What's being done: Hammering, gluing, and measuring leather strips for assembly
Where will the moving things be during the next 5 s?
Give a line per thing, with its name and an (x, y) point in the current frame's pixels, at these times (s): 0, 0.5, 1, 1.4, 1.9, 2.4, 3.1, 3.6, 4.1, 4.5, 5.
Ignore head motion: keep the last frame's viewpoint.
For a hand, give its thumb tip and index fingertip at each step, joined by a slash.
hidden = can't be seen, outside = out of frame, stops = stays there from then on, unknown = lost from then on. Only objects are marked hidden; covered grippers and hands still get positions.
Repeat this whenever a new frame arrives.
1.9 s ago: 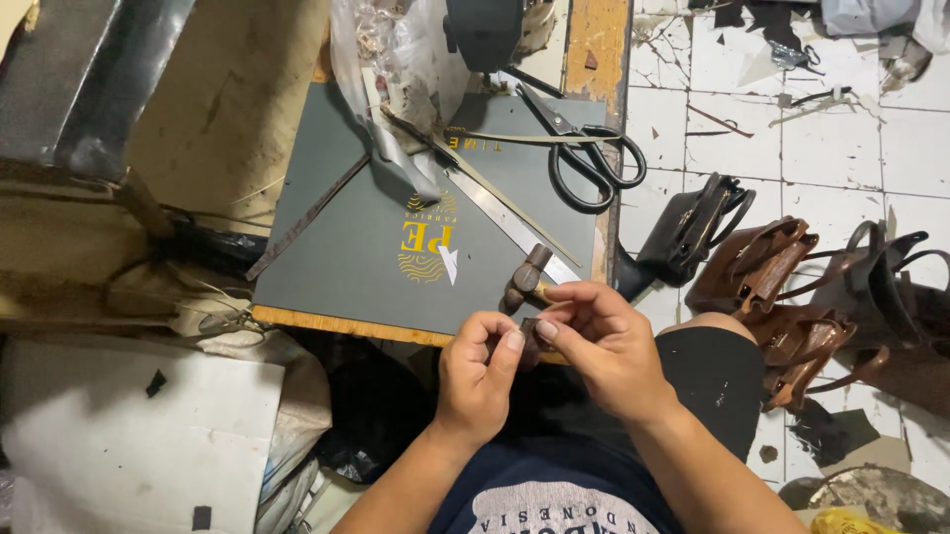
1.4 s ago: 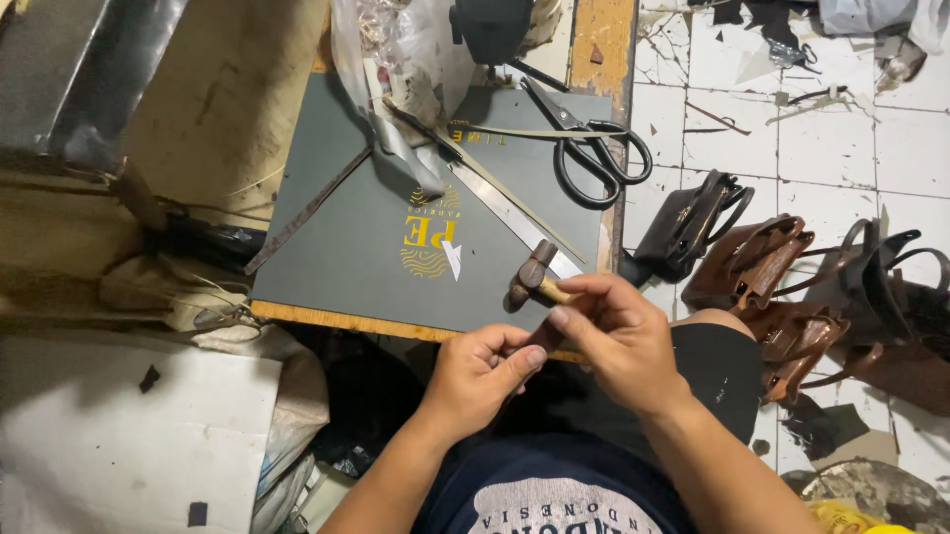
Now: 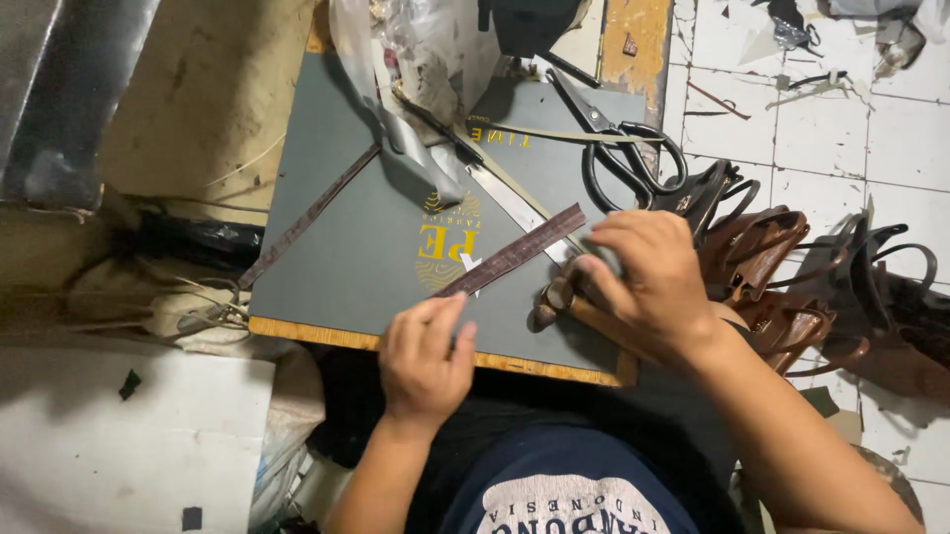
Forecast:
wide brown leather strip: (505, 260) (495, 264) (495, 268) (450, 238) (456, 243) (442, 253) (442, 253) (442, 253) (442, 253) (442, 253) (450, 243)
narrow brown leather strip: (309, 217) (309, 217) (309, 217) (309, 217) (309, 217) (311, 214) (489, 311) (498, 309) (473, 310) (395, 254) (372, 266)
thin olive stick: (527, 200) (527, 200) (527, 200) (542, 213) (545, 208) (559, 230) (554, 215) stops
left hand: (474, 324)/(464, 295) (523, 366)/(476, 297) (445, 312)/(446, 293) (422, 302)/(418, 288) (460, 328)/(433, 300) (311, 226)/(303, 219) (451, 342)/(459, 316) (445, 359)/(451, 344) (432, 349)/(432, 338) (355, 301)/(354, 291) (430, 307)/(420, 279)
right hand: (580, 261)/(591, 242) (530, 312)/(534, 231) (556, 295)/(554, 229) (616, 277)/(618, 258) (624, 264)/(626, 261) (643, 276)/(649, 261) (523, 276)/(522, 287) (563, 252)/(569, 274) (593, 332)/(598, 307) stops

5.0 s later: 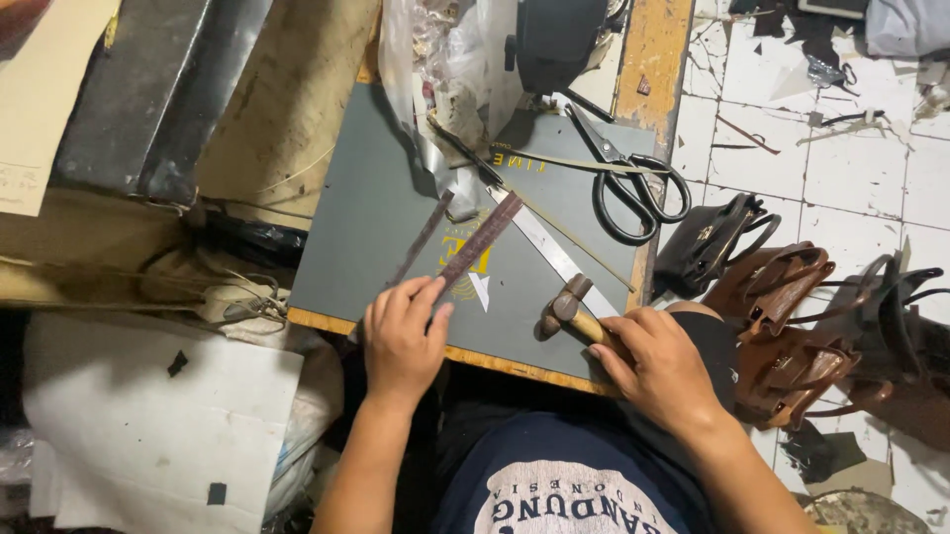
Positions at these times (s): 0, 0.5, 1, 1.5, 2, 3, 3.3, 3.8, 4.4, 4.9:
wide brown leather strip: (471, 252) (467, 255) (454, 269) stops
small glue jar: hidden hidden hidden hidden (642, 26) (543, 296) (564, 295) (570, 261) (570, 235) (566, 235)
stained white jar lid: hidden hidden hidden hidden (648, 6) (547, 269) (579, 268) (622, 200) (606, 163) (606, 163)
left hand: (448, 307)/(441, 281) (454, 300)/(450, 280) (510, 311)/(509, 291) (503, 316)/(501, 309) (504, 313)/(500, 309) (556, 314)/(513, 241) (581, 327)/(550, 244) (589, 299)/(555, 215) (593, 277)/(552, 192) (591, 272)/(546, 194)
right hand: (597, 346)/(602, 322) (594, 352)/(604, 331) (626, 165)/(643, 128) (583, 46)/outside (623, 43)/outside (524, 327)/(555, 217) (550, 310)/(576, 231) (660, 168)/(628, 180) (560, 283)/(573, 212) (574, 297)/(589, 239)

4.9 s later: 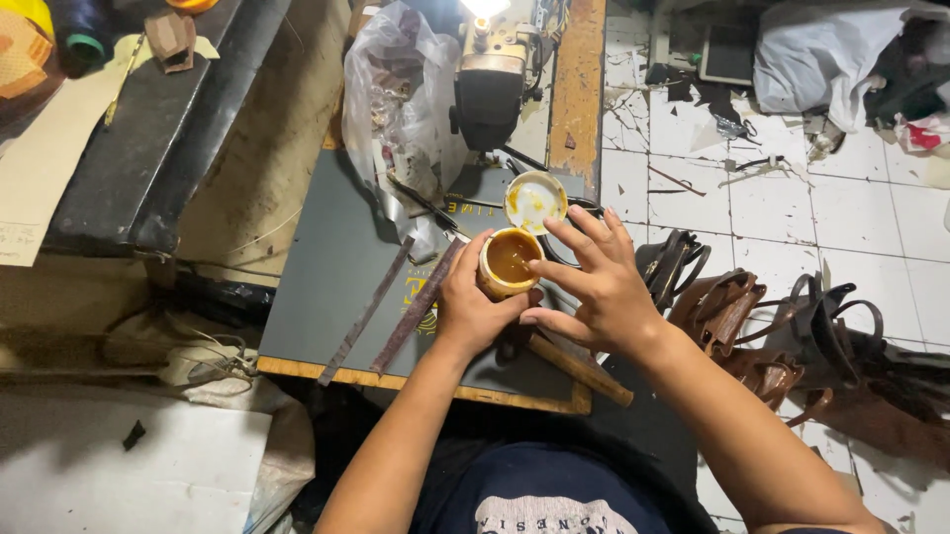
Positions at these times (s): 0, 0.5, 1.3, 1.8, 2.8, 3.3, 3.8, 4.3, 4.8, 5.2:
wide brown leather strip: (416, 307) (416, 307) (416, 307) (416, 307) (416, 307) (434, 291) (447, 324) (445, 318) (451, 321) (487, 340)
small glue jar: (511, 264) (511, 266) (513, 265) (516, 260) (509, 202) stops
stained white jar lid: (536, 202) (536, 202) (530, 233) (524, 237) (511, 181) stops
wooden-handled hammer: (564, 360) (564, 360) (564, 360) (564, 360) (564, 360) (560, 358) (563, 301) (551, 280) stops
steel ruler: (489, 266) (489, 266) (489, 266) (489, 266) (489, 266) (489, 266) (513, 265) (543, 268) stops
left hand: (538, 297)/(493, 233) (540, 299)/(490, 236) (537, 295)/(495, 232) (543, 274)/(500, 222) (527, 226)/(468, 176) (426, 305)/(420, 282) (422, 352)/(429, 335) (419, 341)/(420, 322) (424, 343)/(426, 327) (459, 363)/(466, 352)
right hand: (524, 319)/(531, 267) (526, 318)/(541, 274) (551, 258)/(582, 170) (533, 259)/(559, 179) (558, 314)/(574, 258) (565, 375)/(568, 321) (566, 314)/(572, 272) (470, 360)/(465, 326) (486, 409)/(476, 364) (537, 353)/(537, 318)

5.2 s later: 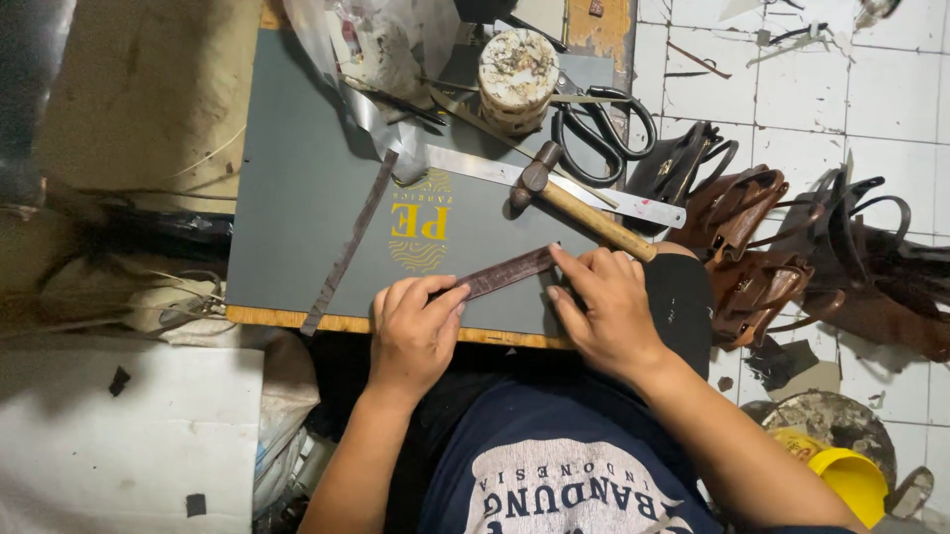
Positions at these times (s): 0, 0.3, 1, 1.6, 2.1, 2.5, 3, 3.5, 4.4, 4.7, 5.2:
stained white jar lid: (518, 67) (518, 67) (518, 67) (518, 67) (518, 67) (518, 67) (518, 67) (518, 67) (496, 68) (483, 58) (488, 59)
left hand: (460, 305)/(467, 293) (462, 304)/(468, 290) (458, 305)/(465, 291) (459, 304)/(465, 293) (460, 305)/(466, 293) (461, 305)/(468, 293) (452, 307)/(461, 296) (468, 279)/(464, 242) (524, 83)/(474, 62) (504, 60)/(466, 67) (505, 63)/(458, 69)
right hand: (551, 289)/(551, 250) (551, 283)/(553, 252) (551, 285)/(539, 255) (533, 285)/(538, 249) (532, 286)/(560, 249) (539, 290)/(574, 249) (540, 290)/(563, 258) (555, 186)/(609, 108) (511, 141)/(570, 16) (505, 139)/(537, 83) (488, 161)/(501, 97)

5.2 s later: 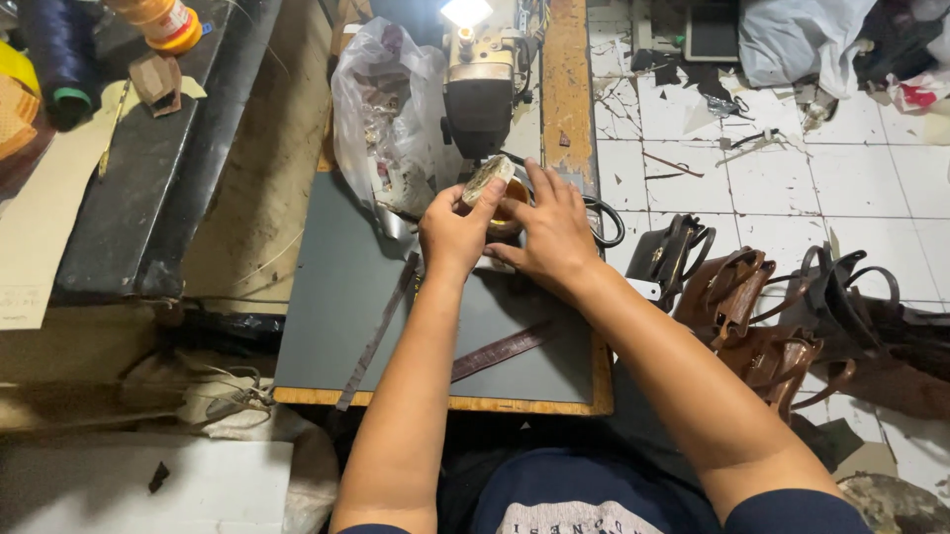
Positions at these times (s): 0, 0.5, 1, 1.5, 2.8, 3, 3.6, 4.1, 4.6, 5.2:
wide brown leather strip: (499, 352) (499, 352) (499, 352) (499, 352) (494, 358) (493, 354) (484, 355) (481, 352) (510, 329) (504, 315)
stained white jar lid: (487, 181) (490, 182) (501, 193) stops
left hand: (499, 183)/(466, 189) (510, 188)/(473, 188) (526, 219)/(471, 187) (512, 263)/(475, 214) (465, 389)/(444, 354) (461, 385)/(441, 353) (455, 382)/(437, 350) (450, 383)/(430, 355) (476, 365)/(467, 345) (476, 361)/(474, 347)
right hand: (493, 253)/(500, 206) (510, 251)/(521, 214) (567, 262)/(587, 236) (552, 351)/(557, 318) (550, 386)/(563, 343) (553, 384)/(573, 341) (560, 368)/(579, 325) (551, 358)/(579, 310) (570, 348)/(591, 297) (537, 371)/(543, 312)

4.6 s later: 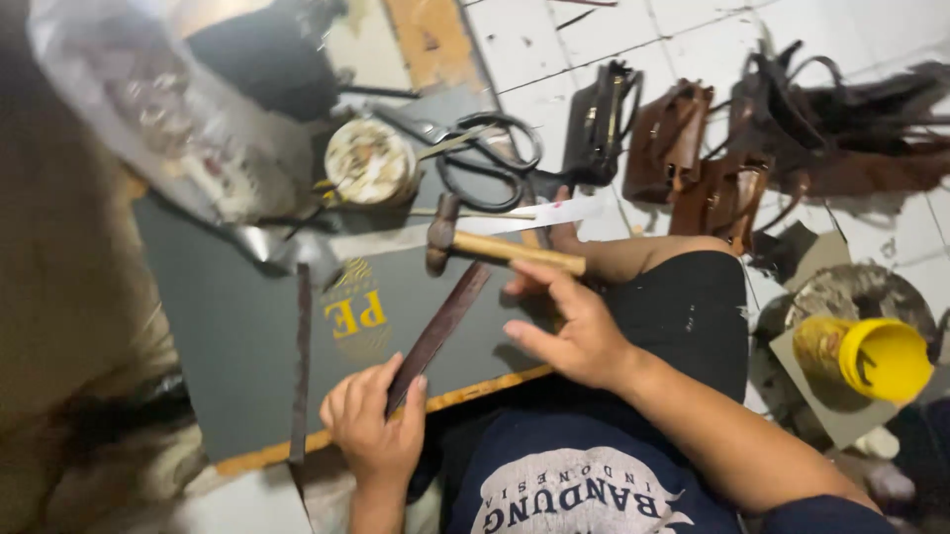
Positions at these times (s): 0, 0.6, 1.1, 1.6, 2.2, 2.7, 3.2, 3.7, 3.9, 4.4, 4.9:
wide brown leather strip: (436, 335) (420, 331) (408, 338) (404, 340) (411, 336) (410, 342) (387, 395) stops
stained white jar lid: (367, 160) (367, 160) (367, 160) (367, 160) (367, 160) (367, 160) (367, 160) (361, 161) (364, 156) (338, 148) (341, 148)
left hand: (418, 376)/(399, 360) (415, 374)/(408, 359) (411, 375)/(404, 362) (410, 376)/(404, 365) (413, 373)/(407, 363) (420, 373)/(407, 373) (406, 322)/(375, 300) (416, 208)/(308, 161) (402, 189)/(314, 153) (352, 165)/(321, 153) (361, 170)/(319, 154)
right hand: (511, 330)/(516, 263) (485, 360)/(471, 286) (455, 397)/(437, 337) (451, 376)/(426, 339) (459, 348)/(439, 310) (473, 325)/(458, 293) (462, 280)/(449, 245) (430, 219)/(419, 159) (410, 207)/(396, 101) (388, 216)/(372, 167) (401, 219)/(391, 167)

